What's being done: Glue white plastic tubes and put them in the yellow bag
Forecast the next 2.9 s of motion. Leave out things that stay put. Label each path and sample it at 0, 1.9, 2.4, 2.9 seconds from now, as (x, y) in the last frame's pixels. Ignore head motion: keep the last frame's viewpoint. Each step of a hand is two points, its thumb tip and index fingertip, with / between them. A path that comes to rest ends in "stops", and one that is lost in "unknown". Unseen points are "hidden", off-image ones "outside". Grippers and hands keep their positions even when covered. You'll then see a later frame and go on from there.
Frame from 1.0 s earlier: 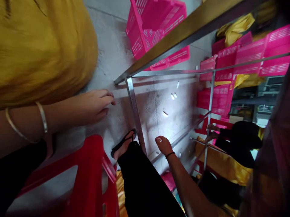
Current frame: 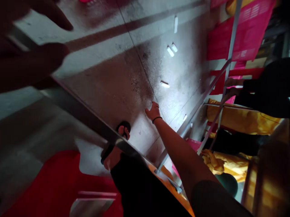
white plastic tube: hidden (134, 75) (57, 34) hidden
white plastic tube: hidden (149, 77) (115, 24) hidden
right hand: (147, 110)/(152, 103) (143, 67)/(143, 69) unknown

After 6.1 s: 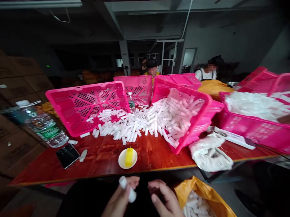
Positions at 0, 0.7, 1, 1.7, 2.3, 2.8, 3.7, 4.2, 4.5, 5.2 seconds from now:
white plastic tube: (127, 189) (149, 147) (152, 148) (130, 154) (129, 157) (130, 160) (130, 161) (130, 161) (129, 159) (125, 171)
short white plastic tube cap: hidden (118, 134) (111, 139) (121, 156) (121, 156) (121, 157) (121, 157) (121, 157) (120, 156) (121, 173)
left hand: (132, 180)/(139, 182) (119, 137)/(119, 133) (112, 140)/(113, 139) (124, 171)/(125, 151) (125, 172)/(125, 151) (125, 171)/(125, 151) (125, 170)/(125, 151) (126, 170)/(125, 151) (123, 168)/(122, 154) (122, 177)/(123, 179)
right hand: (154, 197)/(149, 186) (149, 149)/(150, 147) (151, 152)/(153, 145) (135, 155)/(130, 154) (133, 160)/(131, 160) (133, 160)/(132, 158) (133, 162)/(133, 156) (134, 163)/(132, 160) (134, 163)/(131, 162) (126, 165)/(129, 173)

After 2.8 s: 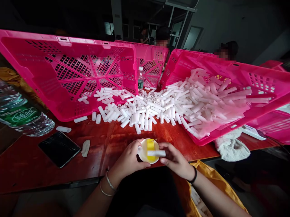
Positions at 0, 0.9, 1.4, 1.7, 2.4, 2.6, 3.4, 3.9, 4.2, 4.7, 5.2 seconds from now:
small white bowl with yellow sponge: (149, 151) (150, 151) (150, 151) (150, 150) (151, 150) (151, 150) (151, 150) (149, 150) (143, 153) (148, 151) (148, 151)
white plastic tube: (156, 153) (156, 154) (156, 154) (155, 152) (170, 176) (180, 198) hidden hidden hidden hidden hidden
short white plastic tube cap: (140, 148) (139, 149) (139, 149) (139, 148) (159, 176) (172, 200) hidden hidden hidden hidden hidden
left hand: (148, 165)/(144, 142) (148, 164)/(144, 142) (148, 164)/(144, 142) (145, 162)/(142, 146) (164, 183)/(162, 184) (180, 202)/(175, 212) (164, 191)/(165, 165) (149, 163)/(142, 133) (152, 166)/(144, 135) (148, 165)/(142, 135) (146, 165)/(142, 136)
right hand: (161, 155)/(157, 150) (161, 156)/(159, 149) (162, 158)/(158, 154) (163, 158)/(160, 157) (173, 169)/(175, 178) (176, 183)/(181, 196) (222, 192)/(222, 202) (154, 142)/(153, 140) (144, 144)/(144, 143) (153, 139)/(151, 143) (153, 141)/(153, 143)

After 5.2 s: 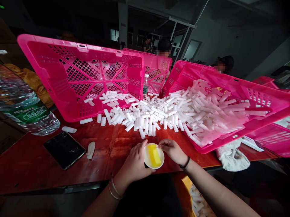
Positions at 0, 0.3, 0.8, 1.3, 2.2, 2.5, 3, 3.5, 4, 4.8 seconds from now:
thin wooden toothpick: (158, 146) (159, 145) (163, 145) (161, 162) (157, 147) (156, 143) stops
short white plastic tube cap: (86, 121) (86, 121) (86, 121) (86, 121) (86, 121) (87, 121) (112, 131) (129, 150) (139, 155) (143, 153)
left hand: (151, 170)/(148, 141) (151, 169)/(147, 141) (150, 169)/(149, 142) (151, 169)/(149, 142) (144, 168)/(139, 136) (89, 121)/(90, 120) (113, 133)/(113, 131) (132, 150)/(133, 151) (148, 170)/(143, 148) (150, 171)/(148, 148)
right hand: (159, 146)/(158, 148) (157, 145)/(157, 146) (166, 143)/(165, 145) (167, 161)/(163, 164) (157, 141)/(157, 142) (171, 122)/(167, 123) (168, 124)/(164, 124) (168, 128)/(165, 127) unknown

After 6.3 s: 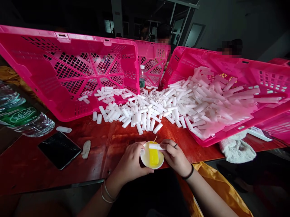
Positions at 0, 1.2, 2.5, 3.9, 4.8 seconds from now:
short white plastic tube cap: (142, 152) (152, 156) hidden hidden hidden
white plastic tube: (157, 146) (170, 159) hidden hidden hidden
short white plastic tube cap: hidden hidden (118, 135) (142, 151) (144, 152)
white plastic tube: hidden hidden (166, 132) (158, 151) (160, 153)
left hand: (151, 173)/(145, 152) (151, 160)/(155, 153) (118, 137)/(120, 134) (149, 172)/(146, 145) (144, 156)/(147, 148)
right hand: (162, 150)/(159, 147) (175, 163)/(171, 158) (168, 135)/(163, 130) (161, 153)/(157, 148) (167, 156)/(163, 150)

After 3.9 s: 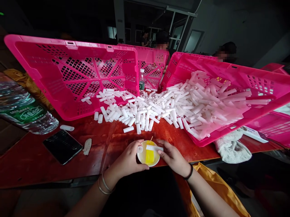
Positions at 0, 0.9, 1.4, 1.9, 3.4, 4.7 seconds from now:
short white plastic tube cap: (140, 149) (141, 149) (159, 167) hidden hidden hidden
white plastic tube: (155, 148) (156, 149) (166, 161) hidden hidden hidden
short white plastic tube cap: (129, 129) (129, 129) (129, 129) (128, 129) (144, 151) (144, 147)
left hand: (146, 169)/(144, 143) (141, 152)/(144, 146) (164, 162)/(165, 175) (128, 131)/(128, 126) (151, 174)/(146, 143) (142, 151)/(146, 145)
right hand: (158, 151)/(154, 146) (162, 152)/(159, 146) (162, 148)/(165, 161) (190, 148)/(187, 149) (161, 154)/(156, 146) (162, 151)/(160, 146)

